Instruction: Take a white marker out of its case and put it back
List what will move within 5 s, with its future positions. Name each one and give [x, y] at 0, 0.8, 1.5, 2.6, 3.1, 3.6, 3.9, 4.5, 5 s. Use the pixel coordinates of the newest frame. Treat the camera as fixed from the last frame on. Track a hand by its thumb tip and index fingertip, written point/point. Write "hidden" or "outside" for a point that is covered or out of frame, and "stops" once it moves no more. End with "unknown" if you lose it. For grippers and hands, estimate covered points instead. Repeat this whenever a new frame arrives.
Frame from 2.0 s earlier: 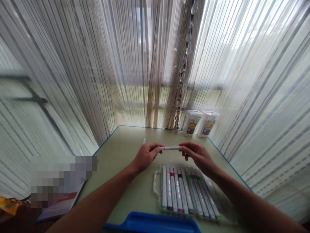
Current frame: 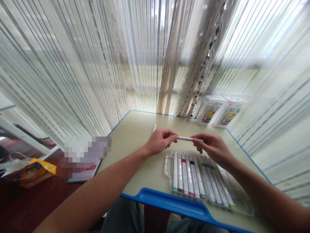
white marker with dark cap: [185, 138] [185, 138] [186, 131] [186, 146] [185, 137] [186, 137] [186, 137] [184, 135] [187, 135]
left hand: [178, 137]/[179, 139] [178, 136]/[179, 137] [175, 129]/[175, 130] [184, 148]/[181, 150] [175, 133]/[180, 133] [177, 136]/[183, 132] [175, 131]/[177, 132] [178, 134]/[174, 135] [179, 136]/[183, 135]
right hand: [193, 141]/[190, 140] [195, 139]/[189, 138] [203, 132]/[196, 130] [190, 146]/[189, 149] [194, 138]/[190, 139] [193, 141]/[188, 143] [194, 140]/[190, 141] [197, 139]/[190, 135] [199, 134]/[194, 133]

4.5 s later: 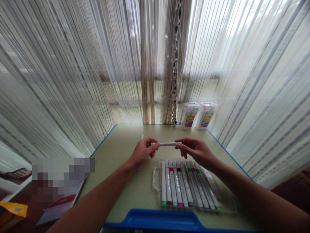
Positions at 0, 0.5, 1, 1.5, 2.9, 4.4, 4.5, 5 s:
white marker with dark cap: [168, 144] [170, 144] [174, 149] [169, 142] stops
left hand: [161, 144]/[159, 145] [162, 147]/[167, 144] [167, 153]/[171, 150] [157, 140]/[160, 140] [162, 144]/[163, 144] [162, 143]/[165, 142] [161, 142]/[164, 142] [163, 145]/[164, 143]
right hand: [178, 147]/[174, 143] [180, 141]/[177, 140] [175, 150]/[177, 151] [181, 142]/[175, 141] [179, 145]/[174, 144] [182, 139]/[177, 141] [183, 138]/[178, 140] [181, 141]/[179, 143]

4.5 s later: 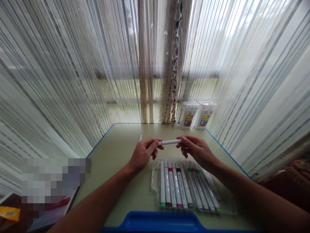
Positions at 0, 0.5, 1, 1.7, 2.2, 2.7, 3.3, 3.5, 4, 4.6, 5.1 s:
white marker with dark cap: [169, 142] [170, 143] [172, 155] [170, 141] [169, 150] [170, 151] [170, 141] [169, 143] [170, 151] [169, 148] [170, 143]
left hand: [160, 142]/[163, 141] [162, 145]/[163, 143] [172, 159]/[166, 158] [160, 142]/[162, 140] [166, 152]/[163, 152] [168, 153]/[169, 151] [159, 142]/[162, 140] [161, 145]/[163, 142] [167, 152]/[162, 153] [167, 150]/[167, 153] [161, 143]/[163, 142]
right hand: [182, 138]/[177, 140] [180, 141]/[178, 143] [173, 159]/[179, 156] [184, 136]/[177, 139] [176, 150]/[176, 150] [175, 151]/[174, 151] [183, 137]/[178, 139] [181, 139]/[177, 142] [175, 152]/[173, 151] [179, 145]/[171, 144] [184, 136]/[178, 141]

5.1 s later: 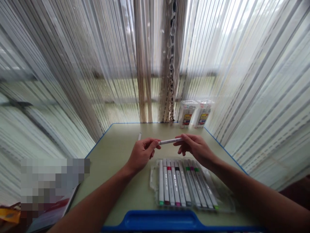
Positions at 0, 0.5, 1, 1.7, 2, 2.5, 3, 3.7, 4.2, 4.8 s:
white marker with dark cap: [168, 142] [167, 143] [170, 156] [164, 145] [161, 144] [168, 153] [168, 154] [169, 158] [169, 158] [169, 161]
left hand: [159, 142]/[161, 141] [161, 145]/[160, 144] [171, 158]/[171, 158] [160, 142]/[160, 145] [158, 140]/[160, 139] [169, 157]/[172, 151] [170, 158]/[173, 152] [173, 163]/[175, 160] [172, 163]/[175, 160] [173, 167]/[175, 164]
right hand: [182, 134]/[176, 139] [178, 139]/[176, 144] [171, 159]/[171, 158] [176, 143]/[172, 143] [172, 155]/[171, 153] [171, 160]/[170, 158] [170, 160]/[171, 160] [170, 162]/[170, 163] stops

